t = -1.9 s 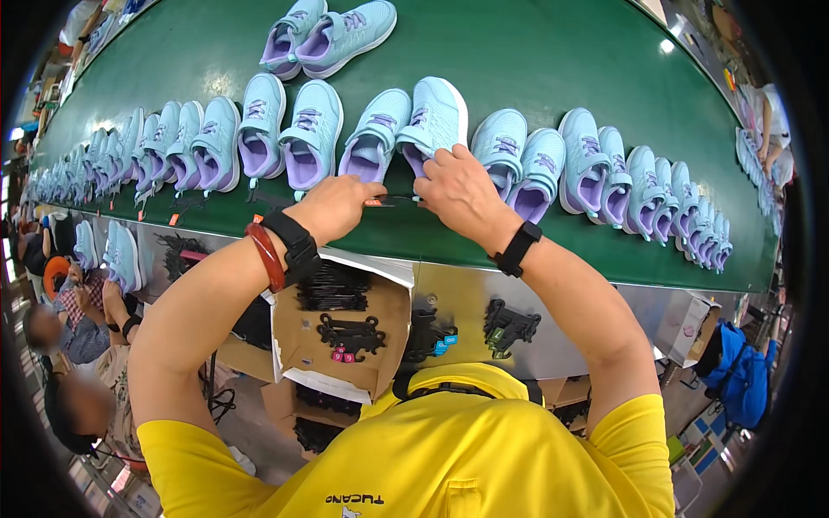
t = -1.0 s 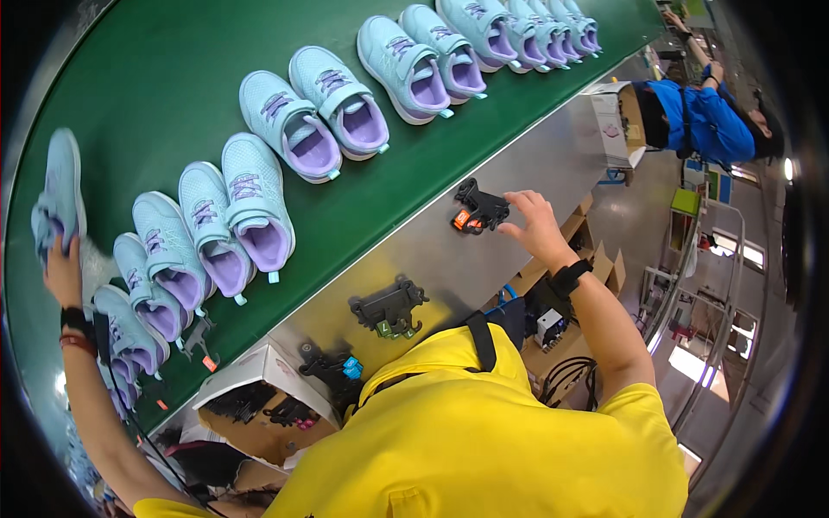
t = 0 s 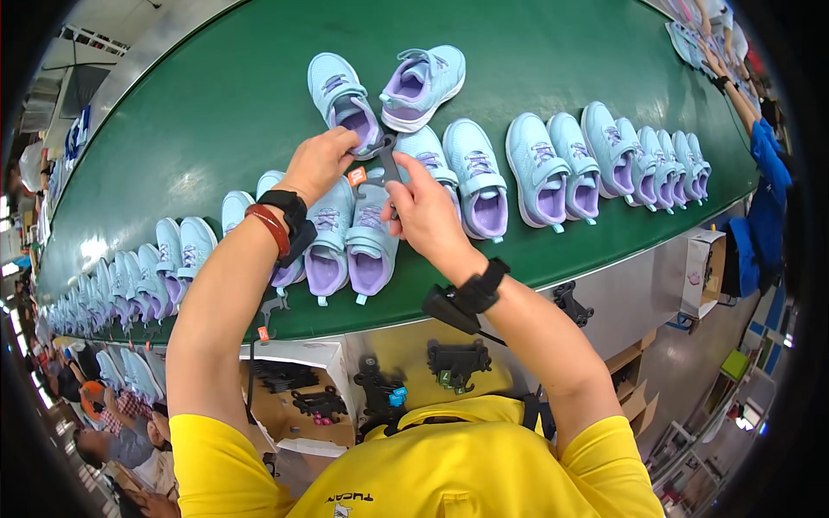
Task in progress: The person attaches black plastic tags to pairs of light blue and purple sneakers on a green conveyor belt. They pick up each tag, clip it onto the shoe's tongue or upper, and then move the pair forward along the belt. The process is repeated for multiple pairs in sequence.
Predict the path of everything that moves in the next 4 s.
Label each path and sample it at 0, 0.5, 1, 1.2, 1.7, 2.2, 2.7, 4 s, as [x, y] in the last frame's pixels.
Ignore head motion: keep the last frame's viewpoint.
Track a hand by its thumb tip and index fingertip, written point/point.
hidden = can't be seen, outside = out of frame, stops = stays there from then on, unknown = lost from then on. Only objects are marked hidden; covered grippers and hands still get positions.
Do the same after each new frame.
light blue sneaker: [343, 101] [315, 107] [309, 106] [320, 104] [311, 113] [310, 117] [316, 106] [285, 124]
light blue sneaker: [424, 87] [424, 87] [424, 87] [424, 87] [406, 66] [413, 73] [365, 77] [365, 77]
light blue sneaker: [328, 240] [328, 240] [328, 240] [328, 240] [328, 240] [328, 240] [328, 240] [292, 242]
black plastic hanger tag with orange label: [383, 162] [368, 170] [340, 202] [334, 174] [345, 137] [343, 138] [320, 149] [320, 149]
left hand: [351, 155]/[354, 143] [336, 161]/[335, 152] [325, 165]/[326, 156] [326, 162]/[336, 144] [322, 155]/[328, 146] [320, 154]/[325, 146] [302, 172]/[308, 150] [308, 298]/[311, 280]
right hand: [392, 190]/[394, 162] [376, 193]/[381, 165] [355, 204]/[351, 187] [352, 180]/[349, 176] [387, 124]/[395, 106] [384, 132]/[396, 116] [432, 131]/[418, 102] [378, 327]/[372, 301]

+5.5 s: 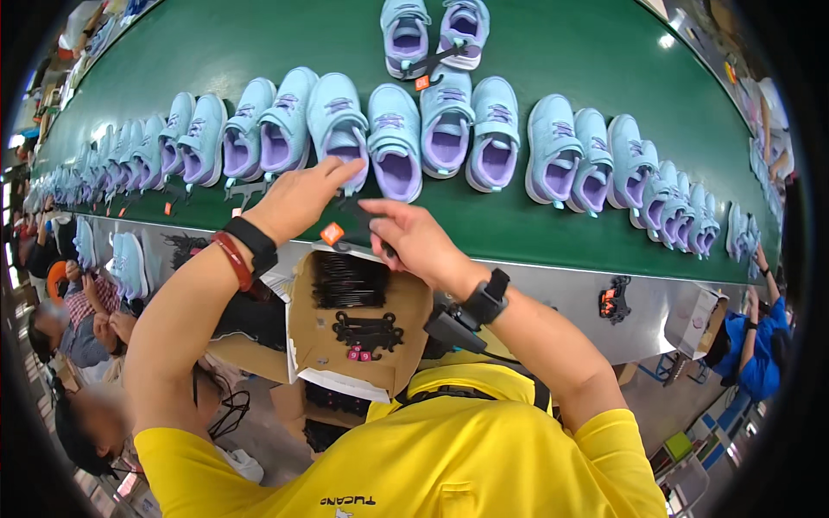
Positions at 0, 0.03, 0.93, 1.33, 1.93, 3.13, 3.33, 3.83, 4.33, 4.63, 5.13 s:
light blue sneaker: [338, 129] [340, 127] [332, 149] [327, 142] [292, 137] [292, 137] [292, 137] [292, 137] [292, 137] hidden hidden
light blue sneaker: [395, 141] [395, 141] [387, 130] [345, 127] [345, 127] [345, 127] [345, 127] [345, 127] [345, 127] hidden hidden
light blue sneaker: [446, 123] [446, 123] [446, 123] [446, 123] [431, 120] [407, 120] [416, 118] [398, 124] [409, 116] [403, 109] [403, 109]
light blue sneaker: [492, 133] [492, 133] [492, 133] [492, 133] [492, 133] [492, 133] [492, 133] [458, 115] [479, 111] [488, 115] [488, 115]
light blue sneaker: [553, 149] [553, 149] [553, 149] [553, 149] [553, 149] [553, 149] [553, 149] [553, 149] [553, 149] [525, 133] [535, 148]
black plastic hanger tag with orange label: [358, 225] [361, 212] [359, 206] [343, 217] hidden hidden hidden hidden hidden hidden hidden
black plastic hanger tag with orange label: hidden hidden hidden hidden [620, 300] [426, 213] [432, 204] [436, 184] [439, 194] [443, 194] [450, 193]
left hand: [337, 201]/[356, 179] [338, 206]/[363, 180] [326, 212]/[337, 204] [310, 188]/[341, 170] [403, 175]/[416, 161] [398, 177]/[409, 164] [401, 186]/[422, 174] [390, 195]/[410, 182] [382, 199]/[420, 179] [493, 196]/[519, 178] [546, 208]/[557, 197]
right hand: [374, 230]/[360, 215] [376, 219]/[361, 208] [386, 202]/[390, 192] [517, 215]/[520, 196] [622, 310]/[627, 305] [426, 218]/[428, 228] [431, 211]/[432, 224] [461, 187]/[465, 176] [474, 184]/[473, 167] [636, 253]/[644, 247] [633, 310]/[641, 302]

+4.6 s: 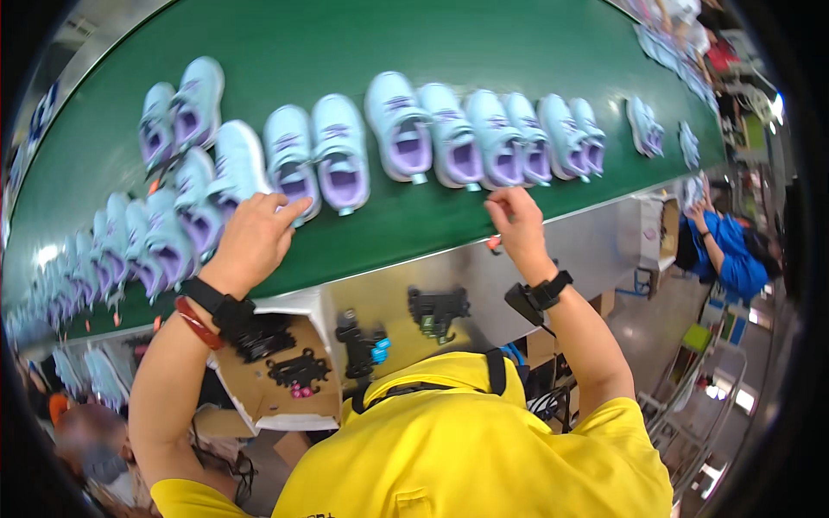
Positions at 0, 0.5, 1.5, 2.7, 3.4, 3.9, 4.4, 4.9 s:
light blue sneaker: [158, 124] [158, 124] [136, 122] [610, 116] [602, 128] stops
light blue sneaker: [197, 104] [197, 104] [171, 113] [640, 120] [623, 129] stops
light blue sneaker: [290, 159] [326, 160] [335, 157] [335, 157] [324, 158] [312, 155] [300, 163] [294, 170]
light blue sneaker: [339, 152] [372, 149] [369, 137] [369, 137] [369, 137] [369, 137] [360, 136] [345, 133]
black plastic hanger tag with orange label: [500, 242] [500, 242] [503, 234] hidden [391, 228] [359, 253] [343, 215] [340, 216]
left hand: [281, 233]/[297, 206] [366, 208]/[372, 192] [168, 159]/[156, 135] [640, 160]/[624, 141] [328, 226]/[334, 201] [323, 223]/[328, 210] [311, 233]/[328, 214] [308, 238]/[322, 221]
right hand: [486, 211]/[492, 201] [532, 260]/[539, 248] [511, 245]/[518, 232] [564, 269]/[560, 263] [406, 240]/[390, 212] [367, 249]/[352, 239] [392, 196]/[387, 186] [372, 202]/[369, 192]

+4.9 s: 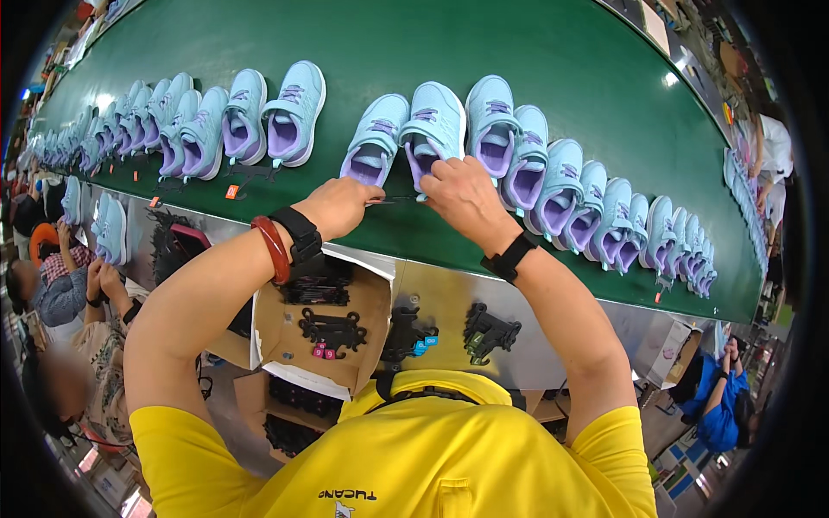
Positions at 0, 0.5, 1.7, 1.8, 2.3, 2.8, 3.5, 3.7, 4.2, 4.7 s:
light blue sneaker: [374, 140] [387, 119] [376, 112] stops
light blue sneaker: [491, 124] [491, 124] [472, 138] [469, 139] [463, 136] [464, 138] [464, 137] [475, 137] [454, 135] [447, 141]
light blue sneaker: [525, 158] [525, 158] [525, 158] [525, 158] [525, 158] [525, 158] [525, 158] [525, 158] [512, 142] [508, 144]
black plastic hanger tag with orange label: [396, 199] [412, 206] hidden hidden hidden hidden hidden hidden [365, 186] [365, 186]
black plastic hanger tag with orange label: hidden hidden [479, 234] [466, 230] [448, 227] [461, 230] [448, 229] [458, 227] [461, 201] [454, 204]
left hand: [357, 205]/[377, 197] [346, 208]/[380, 196] [447, 192]/[456, 186] [444, 192]/[453, 185] [439, 192]/[449, 184] [439, 192]/[449, 184] [433, 189]/[453, 179] [440, 206]/[472, 195] [415, 206]/[445, 190] [409, 208]/[437, 194]
right hand: [430, 200]/[431, 191] [426, 200]/[426, 186] [478, 240]/[475, 244] [463, 235]/[460, 240] [445, 238]/[440, 242] [458, 233]/[449, 238] [447, 230]/[449, 238] [473, 217]/[472, 226] [488, 207]/[498, 198] [488, 207]/[492, 204]

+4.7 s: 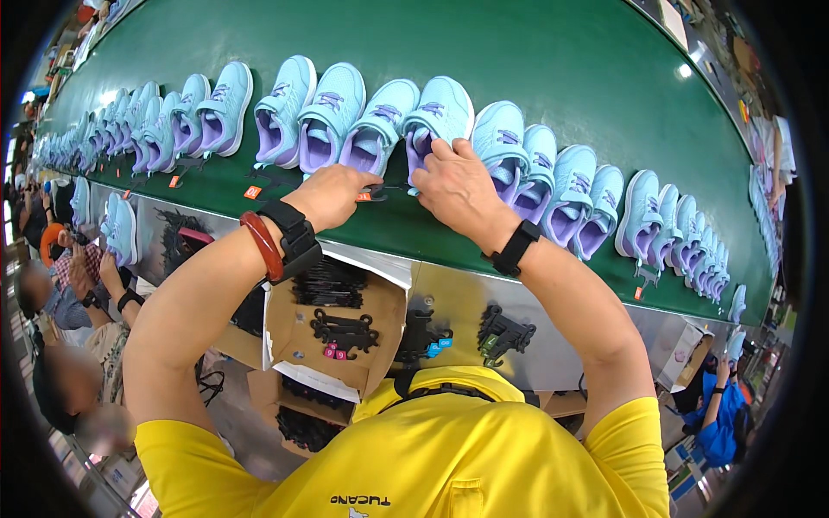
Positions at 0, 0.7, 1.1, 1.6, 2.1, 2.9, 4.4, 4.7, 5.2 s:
light blue sneaker: [640, 214] [640, 214] [640, 214] [640, 214] [640, 214] [640, 214] [640, 214] [640, 214] [627, 196]
light blue sneaker: [378, 127] [387, 106] [381, 116] hidden hidden hidden hidden hidden hidden
light blue sneaker: [500, 146] [500, 146] [494, 144] [539, 172] [507, 159] [505, 157] [501, 143] stops
light blue sneaker: [534, 174] [534, 174] [522, 169] [554, 176] stops
light blue sneaker: [569, 194] [562, 186] [538, 174] [567, 171] [567, 171] [567, 171] [573, 169] [596, 168] [706, 221]
light blue sneaker: [598, 211] [599, 196] [574, 184] [597, 180] [597, 180] [597, 180] [602, 176] [620, 175] [713, 227]
black plastic hanger tag with orange label: [645, 277] [645, 277] [645, 277] [645, 277] [645, 277] [645, 277] [645, 277] [645, 277] [616, 257]
black plastic hanger tag with orange label: [593, 319] [593, 319] [593, 319] [633, 340] [577, 293] [520, 247] [495, 230] stops
left hand: [344, 197]/[376, 181] [365, 181]/[403, 165] [462, 211]/[467, 192] [482, 212]/[507, 182] [470, 206]/[479, 196] [468, 224]/[501, 214] [473, 191]/[504, 184] [530, 244]/[537, 244] [616, 258]/[622, 241]
right hand: [423, 191]/[428, 188] [532, 241]/[546, 214] [532, 235]/[541, 231] [603, 334]/[611, 324] [549, 290]/[545, 291] [523, 232]/[521, 230] [544, 218]/[568, 203] [580, 219]/[595, 201] [682, 256]/[693, 248]

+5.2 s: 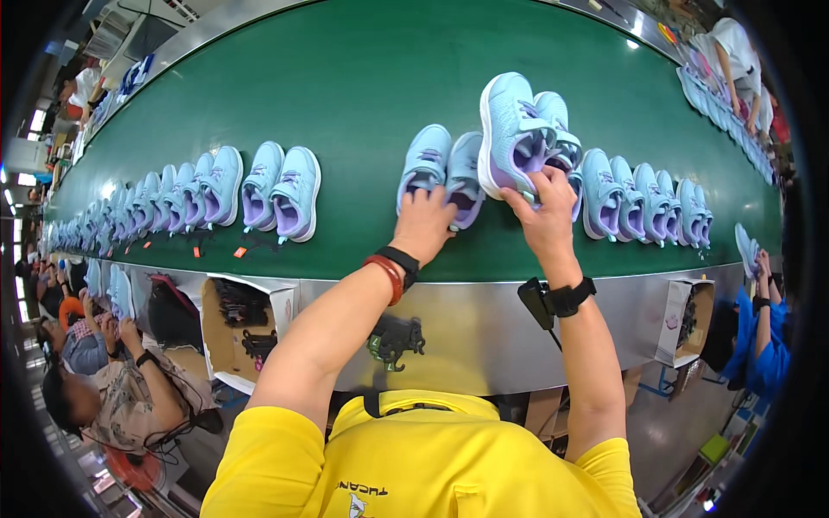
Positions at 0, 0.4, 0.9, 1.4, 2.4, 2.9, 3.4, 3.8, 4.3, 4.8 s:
light blue sneaker: [424, 166] [351, 174] hidden hidden hidden hidden [341, 223] stops
light blue sneaker: [466, 177] [394, 176] hidden hidden hidden hidden [380, 213] stops
light blue sneaker: [513, 135] [447, 162] hidden hidden hidden hidden [447, 197] stops
light blue sneaker: [554, 137] [488, 156] hidden hidden hidden hidden [487, 186] stops
black plastic hanger tag with orange label: [406, 228] [377, 223] hidden hidden hidden hidden [390, 307] [390, 307] [390, 307] hidden
bundle of black hanger tags with orange labels: hidden hidden hidden hidden hidden [636, 407] [588, 391] [588, 339] [617, 367] [615, 380]
bundle of black hanger tags: hidden hidden hidden hidden hidden [614, 411] [596, 384] [615, 338] [627, 333] [627, 333]
left hand: [446, 232]/[445, 212] [381, 230]/[371, 207] [431, 279]/[467, 261] [531, 362]/[534, 358] [533, 315]/[532, 302] [600, 401]/[625, 378] [576, 386]/[606, 373] [592, 358]/[590, 342] [628, 378]/[622, 383] [618, 388]/[610, 384]
right hand: [500, 193]/[520, 175] [438, 210]/[450, 196] [597, 382]/[602, 377] [561, 421]/[561, 423] [560, 404]/[559, 408] [635, 422]/[634, 412] [607, 379]/[598, 375] [644, 307]/[645, 309] [628, 379]/[634, 363] [628, 395]/[626, 393]

